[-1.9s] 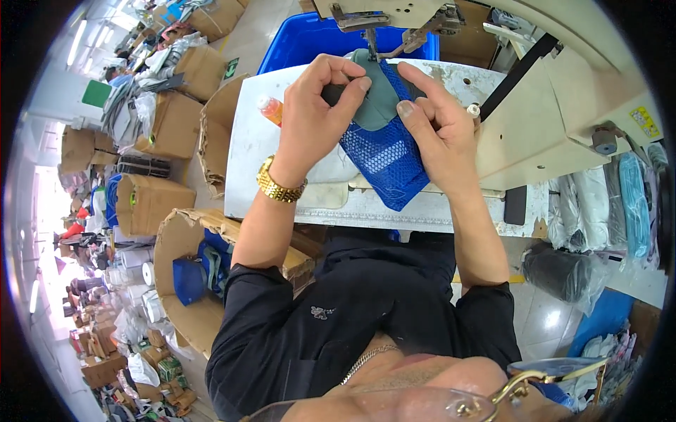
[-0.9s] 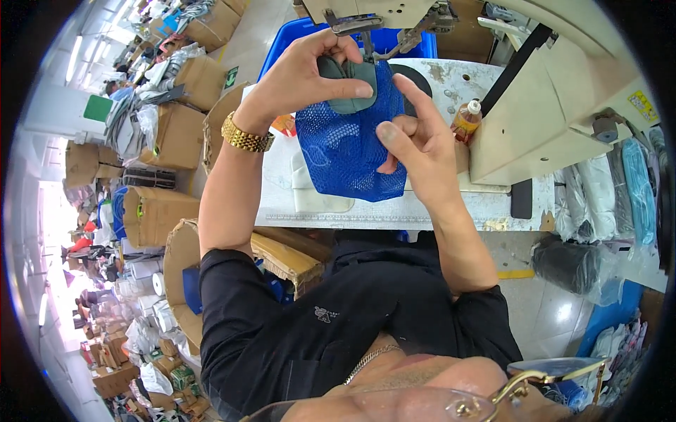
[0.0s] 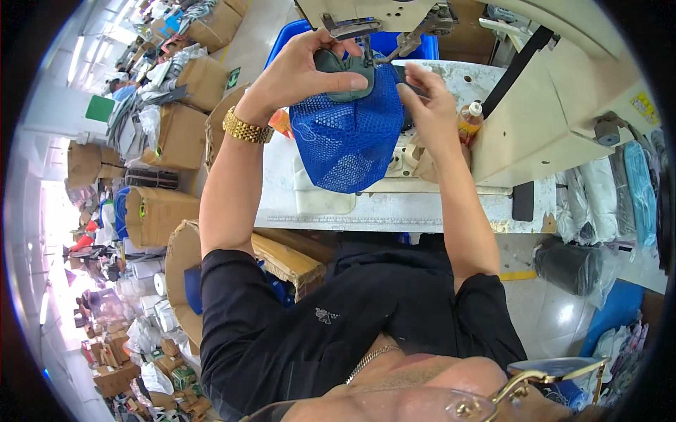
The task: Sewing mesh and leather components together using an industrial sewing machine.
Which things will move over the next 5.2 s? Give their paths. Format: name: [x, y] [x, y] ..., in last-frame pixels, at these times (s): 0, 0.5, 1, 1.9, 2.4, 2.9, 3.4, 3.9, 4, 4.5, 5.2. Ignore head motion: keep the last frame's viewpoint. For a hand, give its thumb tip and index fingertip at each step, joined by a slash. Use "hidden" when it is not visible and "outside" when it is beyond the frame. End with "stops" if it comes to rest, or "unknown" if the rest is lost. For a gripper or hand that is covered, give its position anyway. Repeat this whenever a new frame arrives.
blue mesh pouch with grey-green leather trim: [346, 121] [342, 118] [349, 118] [366, 119] [383, 112] [384, 106] [398, 96] [413, 84] [416, 80] [416, 79] [407, 75]
left hand: [360, 88]/[352, 57] [363, 77]/[355, 47] [354, 69]/[351, 50] [361, 64]/[349, 59] [356, 78]/[344, 67] [358, 69]/[344, 61] [366, 60]/[353, 59] [375, 44]/[360, 29] [382, 41]/[370, 28] [386, 42]/[380, 41] [387, 40]/[380, 32]
right hand: [395, 85]/[398, 69] [376, 114]/[388, 66] [387, 103]/[382, 59] [384, 96]/[386, 62] [406, 77]/[395, 52] [409, 67]/[392, 57] [433, 62]/[415, 50] unknown

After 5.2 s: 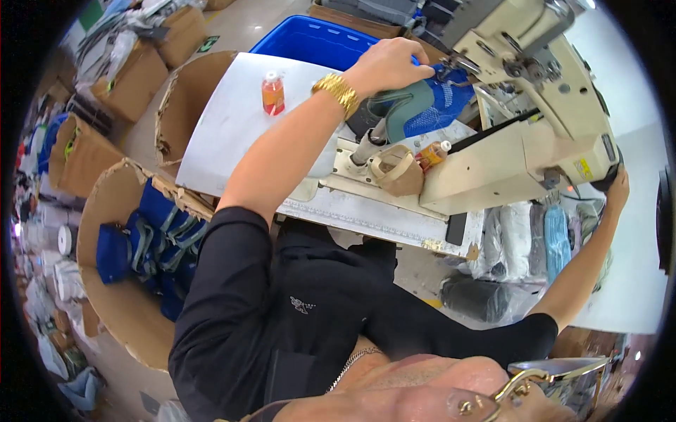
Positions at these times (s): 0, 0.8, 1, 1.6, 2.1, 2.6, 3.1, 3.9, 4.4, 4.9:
blue mesh pouch with grey-green leather trim: [425, 101] [423, 97] [414, 91] [400, 97] [382, 93] [388, 115] [382, 121] [394, 133] stops
left hand: [428, 72]/[420, 63] [438, 67]/[429, 72] [414, 56]/[406, 62] [386, 65]/[406, 49] [397, 52]/[397, 43] [368, 97]/[384, 83] [428, 86]/[416, 75] [412, 91]/[417, 80] stops
right hand: [619, 164]/[616, 162] [619, 175]/[621, 171] [602, 160]/[610, 160] [616, 174]/[613, 170] [615, 170]/[612, 165] [610, 164]/[613, 156] [615, 173]/[618, 166] [429, 101]/[433, 85] [432, 82]/[429, 79] [426, 100]/[422, 89]

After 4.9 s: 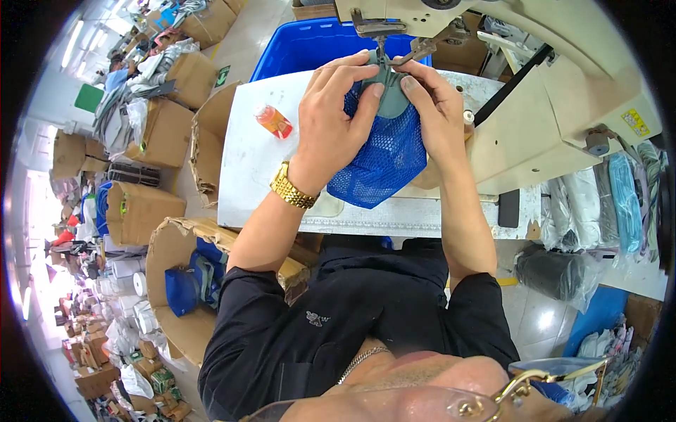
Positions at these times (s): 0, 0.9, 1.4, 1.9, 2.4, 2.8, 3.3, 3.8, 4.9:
blue mesh pouch with grey-green leather trim: [382, 137] [387, 137] [378, 132] [376, 130] [377, 129] [383, 125] [381, 127] [362, 118] [363, 117]
left hand: [377, 88]/[374, 72] [395, 102]/[368, 69] [385, 94]/[362, 63] [388, 89]/[369, 60] [389, 84]/[375, 58] [403, 81]/[390, 56] [404, 81]/[390, 56] [377, 85]/[367, 66] [371, 88]/[362, 71]
right hand: [404, 81]/[398, 68] [405, 76]/[393, 64] [414, 89]/[407, 56] [627, 131]/[629, 99] unknown

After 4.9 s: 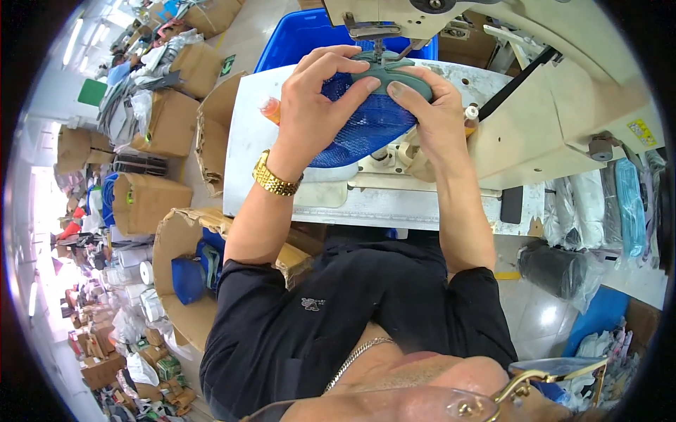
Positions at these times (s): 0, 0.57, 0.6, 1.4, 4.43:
blue mesh pouch with grey-green leather trim: [364, 113] [359, 107] [359, 107] [359, 107] [367, 81]

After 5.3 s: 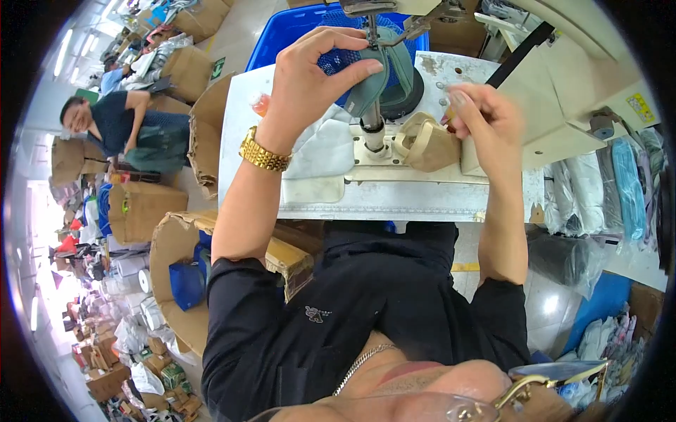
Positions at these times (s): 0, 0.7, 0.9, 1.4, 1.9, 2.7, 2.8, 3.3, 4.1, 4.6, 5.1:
blue mesh pouch with grey-green leather trim: [364, 63] [362, 58] [363, 57] [357, 60] [356, 62] [346, 75] [346, 75] [340, 82] [333, 101] [330, 91] [325, 87]
left hand: [370, 60]/[362, 44] [363, 63]/[364, 42] [363, 62]/[364, 42] [369, 55]/[364, 38] [367, 53]/[361, 39] [369, 52]/[356, 37] [368, 51]/[353, 39] [363, 51]/[353, 42] [361, 72]/[364, 41] [362, 75]/[366, 43] [358, 78]/[363, 45]
right hand: [455, 95]/[450, 90] [355, 77]/[358, 88] [357, 75]/[360, 87] [361, 68]/[363, 84] [367, 61]/[370, 75] [354, 94]/[365, 101] [355, 92]/[366, 101] [355, 92]/[360, 96] [367, 93]/[365, 72] [369, 89]/[365, 68] [371, 81]/[364, 68]

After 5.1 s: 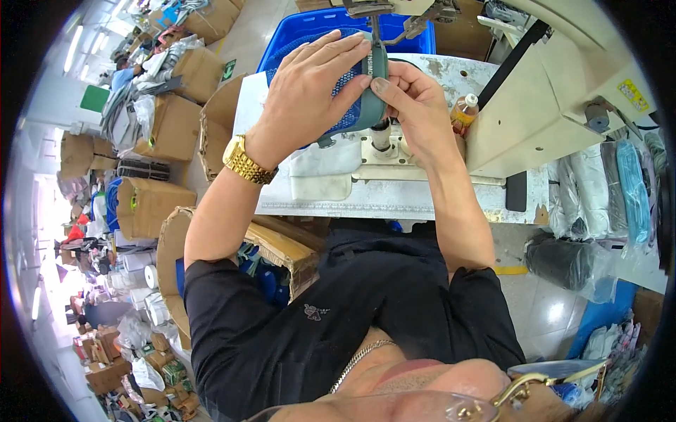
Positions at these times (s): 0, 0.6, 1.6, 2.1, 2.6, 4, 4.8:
blue mesh pouch with grey-green leather trim: [333, 87] [328, 89] [332, 91] [332, 94] [333, 93] [362, 117] [370, 117]
left hand: [363, 77]/[367, 47] [368, 92]/[367, 53] [367, 63]/[366, 33] [367, 63]/[367, 35] [367, 57]/[369, 37] [397, 95]/[368, 35] [400, 75]/[367, 32]
right hand: [375, 80]/[369, 69] [383, 77]/[372, 70] [377, 74]/[372, 69] [371, 71]/[365, 83] [367, 65]/[376, 88] [396, 57]/[386, 58] [397, 40]/[388, 47]

